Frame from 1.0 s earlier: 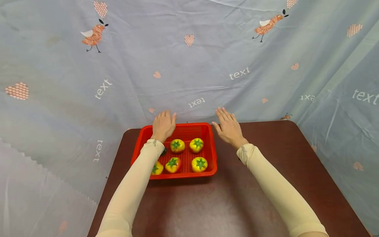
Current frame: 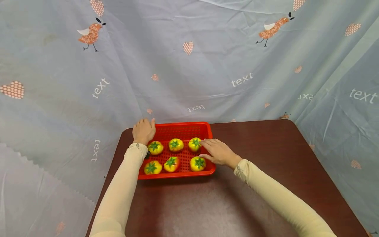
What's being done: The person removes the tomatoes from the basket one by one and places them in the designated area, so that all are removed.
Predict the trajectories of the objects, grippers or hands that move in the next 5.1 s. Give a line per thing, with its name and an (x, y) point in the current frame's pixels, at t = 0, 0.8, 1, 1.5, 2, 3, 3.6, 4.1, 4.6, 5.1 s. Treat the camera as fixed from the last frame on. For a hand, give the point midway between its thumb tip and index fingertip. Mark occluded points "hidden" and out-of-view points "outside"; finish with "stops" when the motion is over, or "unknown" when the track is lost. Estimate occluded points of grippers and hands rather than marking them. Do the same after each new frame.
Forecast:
yellow tomato with green stem: (198, 164) (198, 164) (198, 164) (198, 164) (197, 165) (196, 162) (197, 151) (202, 137) (214, 124) (221, 120)
left hand: (144, 121) (136, 125) (136, 127) (134, 127) (135, 132) stops
right hand: (192, 149) (191, 160) (191, 162) (190, 164) (189, 164) (188, 160) (189, 150) (194, 136) (206, 123) (214, 119)

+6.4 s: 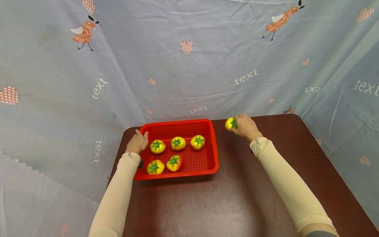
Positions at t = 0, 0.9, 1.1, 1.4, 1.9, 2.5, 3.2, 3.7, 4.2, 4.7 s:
yellow tomato with green stem: (232, 124) (230, 133) (231, 134) (231, 136) (232, 138) stops
right hand: (224, 125) (222, 133) (222, 135) (223, 136) (223, 138) (224, 139) (224, 138) (223, 137) (217, 132) (209, 129)

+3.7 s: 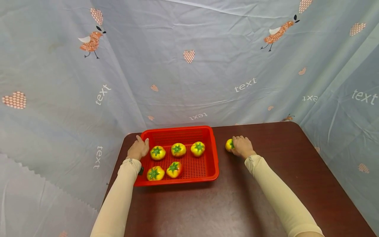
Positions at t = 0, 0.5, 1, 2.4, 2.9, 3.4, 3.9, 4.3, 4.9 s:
right hand: (223, 144) (217, 138) (209, 135) (188, 141) (182, 147) (177, 154) (170, 164) (169, 169) (168, 168)

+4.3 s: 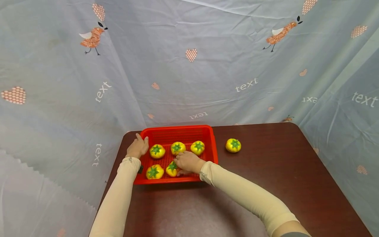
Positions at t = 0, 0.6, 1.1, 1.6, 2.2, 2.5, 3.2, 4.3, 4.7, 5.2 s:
yellow-red tomato with green stem: (174, 169) (173, 169) (173, 166) (176, 157) (182, 151) (188, 148) (196, 141) (227, 127) (240, 125) (249, 132)
right hand: (169, 168) (168, 167) (167, 164) (170, 155) (176, 149) (181, 146) (190, 139) (220, 127) (234, 124) (243, 131)

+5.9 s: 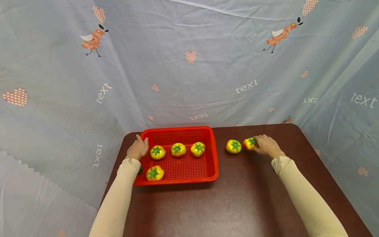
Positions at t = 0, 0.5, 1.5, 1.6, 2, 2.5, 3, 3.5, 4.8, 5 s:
right hand: (244, 143) (246, 143) (247, 144) (247, 144) (246, 144) (246, 144) (247, 144) (246, 145) (239, 131) (235, 130)

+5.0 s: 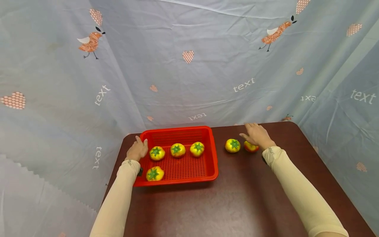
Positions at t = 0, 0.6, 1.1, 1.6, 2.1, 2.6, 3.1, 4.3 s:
right hand: (234, 129) (221, 127) (213, 126) (203, 126) (197, 129) (192, 135) (189, 143) (188, 147)

